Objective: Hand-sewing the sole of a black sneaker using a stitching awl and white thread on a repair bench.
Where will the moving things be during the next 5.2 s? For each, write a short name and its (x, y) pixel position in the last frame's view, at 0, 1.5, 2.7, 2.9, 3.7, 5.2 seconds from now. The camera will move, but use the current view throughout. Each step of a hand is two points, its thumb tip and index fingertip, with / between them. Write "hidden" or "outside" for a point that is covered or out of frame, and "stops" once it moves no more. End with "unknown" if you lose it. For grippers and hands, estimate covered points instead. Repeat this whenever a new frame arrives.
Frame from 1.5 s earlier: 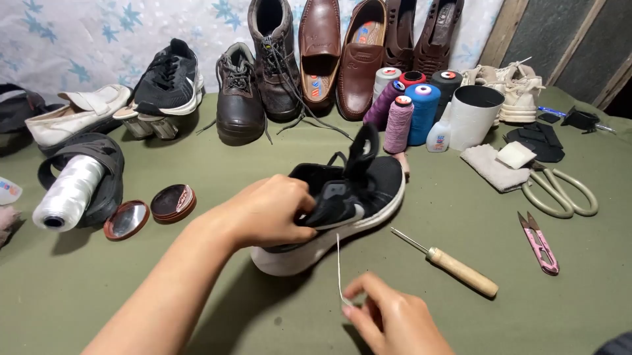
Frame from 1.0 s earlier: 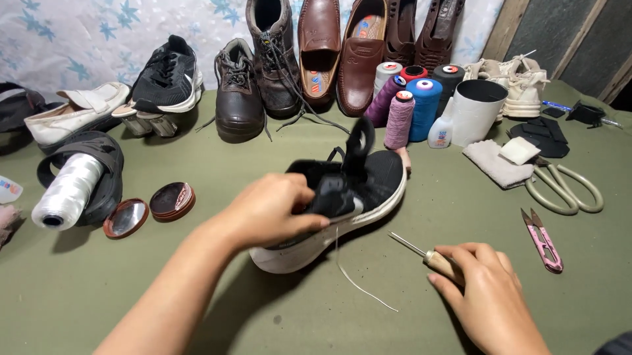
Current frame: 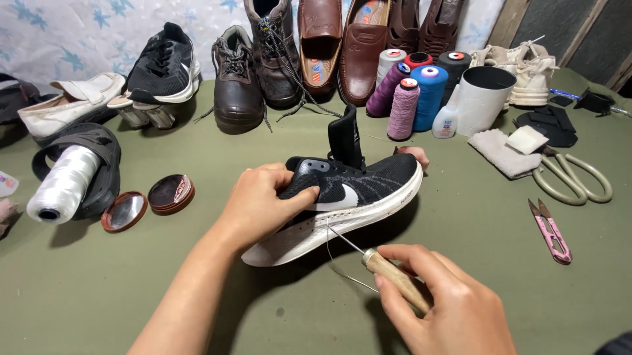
black sneaker with white sole and loose tongue: (334, 202) (341, 208) (330, 205) (330, 205) (310, 181) (343, 190)
wooden-handled stitching awl: (387, 270) (371, 261) (391, 273) (391, 273) (361, 242) (373, 254)
left hand: (314, 191)/(295, 208) (322, 198)/(287, 219) (314, 276)/(319, 260) (313, 276)/(319, 258) (289, 227)/(306, 216) (301, 242)/(312, 254)
right hand: (387, 279)/(381, 261) (363, 260)/(382, 271) (385, 284)/(380, 260) (386, 284)/(379, 261) (352, 245)/(354, 229) (366, 256)/(368, 227)

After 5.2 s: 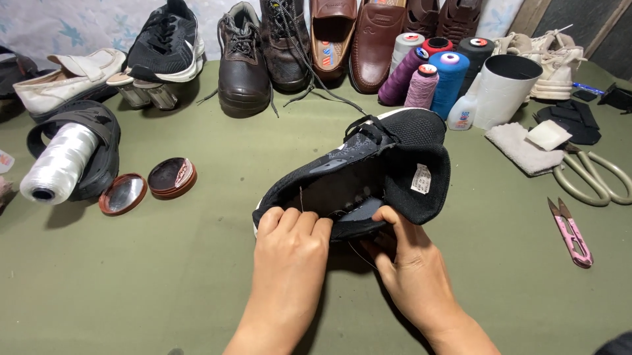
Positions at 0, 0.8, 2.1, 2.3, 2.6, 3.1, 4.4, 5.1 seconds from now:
black sneaker with white sole and loose tongue: (354, 179) (350, 176) (342, 174) stops
left hand: (309, 232)/(319, 245) (300, 232)/(314, 248) (289, 267)/(304, 245) (285, 263)/(302, 260) (308, 262)/(309, 246) (319, 253)/(318, 206) (292, 226)/(311, 239) (296, 229)/(317, 241)
right hand: (374, 249)/(378, 219) (373, 250)/(376, 221) (360, 249)/(367, 214) (360, 248)/(365, 214) (358, 248)/(366, 208) (359, 243)/(370, 196) (359, 244)/(376, 198) (369, 253)/(380, 185)

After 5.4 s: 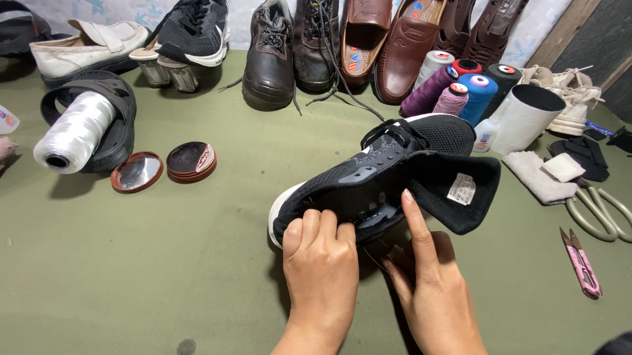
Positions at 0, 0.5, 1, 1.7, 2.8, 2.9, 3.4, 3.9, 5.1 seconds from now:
black sneaker with white sole and loose tongue: (373, 183) (374, 185) (378, 192) (375, 189) (370, 175) (370, 174) (363, 183) stops
wooden-handled stitching awl: (401, 258) (396, 263) hidden hidden (393, 268) (387, 270) (378, 255) (373, 257) (381, 253)
white sewing thread strand: (373, 259) (373, 259) (373, 259) (373, 259) (373, 259) (373, 259) (366, 248) (367, 250) (369, 256)
left hand: (328, 231)/(343, 248) (328, 233)/(344, 253) (334, 239)/(348, 256) (325, 233)/(345, 253) (337, 224)/(344, 228) (339, 218)/(343, 233) (314, 215)/(332, 217) (310, 215)/(328, 214) (321, 212)/(331, 215)
right hand: (387, 266)/(410, 196) (387, 274)/(401, 227) (405, 279)/(399, 249) (402, 272)/(396, 240) (379, 266)/(391, 235) (373, 269)/(384, 241) (377, 255)/(366, 235) (374, 267)/(368, 240) (384, 258)/(371, 242)

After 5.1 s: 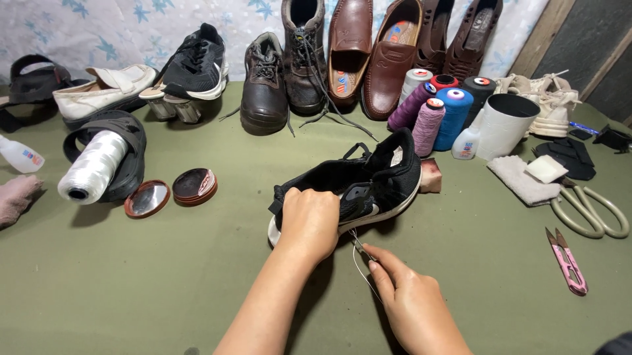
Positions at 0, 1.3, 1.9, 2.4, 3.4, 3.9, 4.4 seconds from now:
black sneaker with white sole and loose tongue: (354, 192) (354, 192) (355, 191) (353, 193) (353, 193) (354, 194) (352, 224)
wooden-handled stitching awl: (373, 261) (387, 268) (396, 272) (384, 268) (414, 266) (449, 248) (455, 255)
white sewing thread strand: (358, 264) (360, 271) (364, 275) (364, 273) (377, 227) (380, 234) hidden
left hand: (317, 225)/(327, 228) (315, 225)/(328, 225) (314, 227)/(327, 226) (315, 227)/(327, 227) (314, 228)/(326, 227) (313, 229)/(325, 229) (369, 229)/(352, 230)
right hand: (375, 265)/(364, 252) (381, 262)/(372, 262) (392, 264)/(383, 268) (386, 256)/(378, 261) (420, 248)/(400, 244) (449, 258)/(449, 231) (448, 253)/(456, 221)

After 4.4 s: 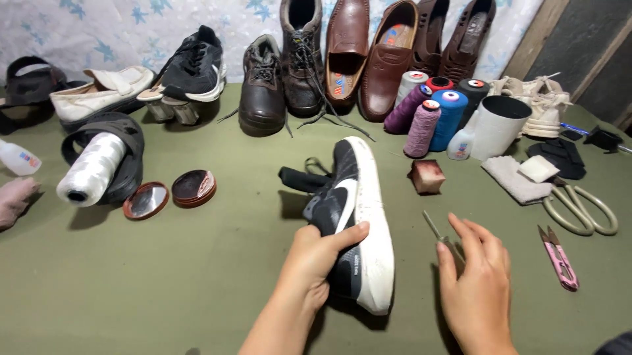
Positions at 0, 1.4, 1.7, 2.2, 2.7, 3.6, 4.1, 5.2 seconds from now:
wooden-handled stitching awl: (451, 251) (436, 264) stops
left hand: (368, 226)/(351, 227) (348, 246)/(350, 226) (338, 245)/(336, 254) (307, 248)/(312, 249) (310, 243)/(305, 226) (312, 248)/(318, 254) (323, 248)/(323, 237) (354, 244)/(355, 232)
right hand: (444, 249)/(452, 219) (359, 255)/(369, 259) (353, 258)/(358, 266) (354, 259)/(355, 267) (352, 259)/(355, 270) (352, 259)/(353, 269) (352, 259)/(354, 239) (356, 260)/(352, 264)

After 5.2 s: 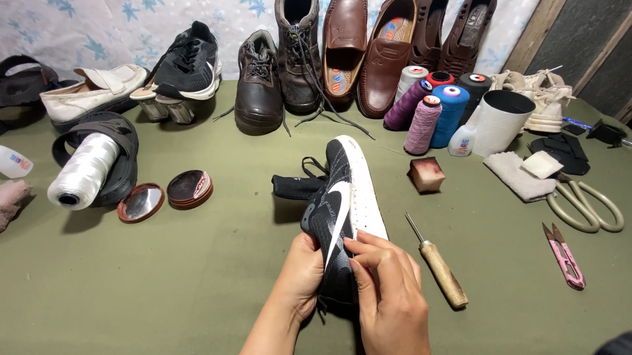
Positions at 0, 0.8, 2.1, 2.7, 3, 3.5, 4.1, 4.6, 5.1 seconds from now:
black sneaker with white sole and loose tongue: (346, 217) (346, 217) (347, 214) (341, 210) (335, 204) (337, 206) (337, 207) (338, 211) (345, 219)
wooden-handled stitching awl: (438, 265) (438, 265) (438, 265) (438, 265) (429, 256) (435, 260) (373, 267) (353, 262) (377, 288)
white sewing thread strand: (355, 242) (355, 252) (358, 246) (366, 265) (350, 281) stops
left hand: (354, 244)/(355, 232) (359, 251)/(360, 238) (344, 245)/(328, 275) (308, 229)/(285, 226) (300, 207)/(287, 215) (315, 211)/(282, 226) (316, 217)/(287, 227) (322, 226)/(294, 228) (342, 261)/(315, 269)
right hand: (357, 262)/(352, 267) (364, 259)/(359, 264) (369, 256)/(364, 256) (332, 310)/(339, 314) (404, 277)/(418, 247) (425, 267)/(421, 245) (375, 276)/(364, 255) (354, 267)/(355, 253) (374, 288)/(363, 266)

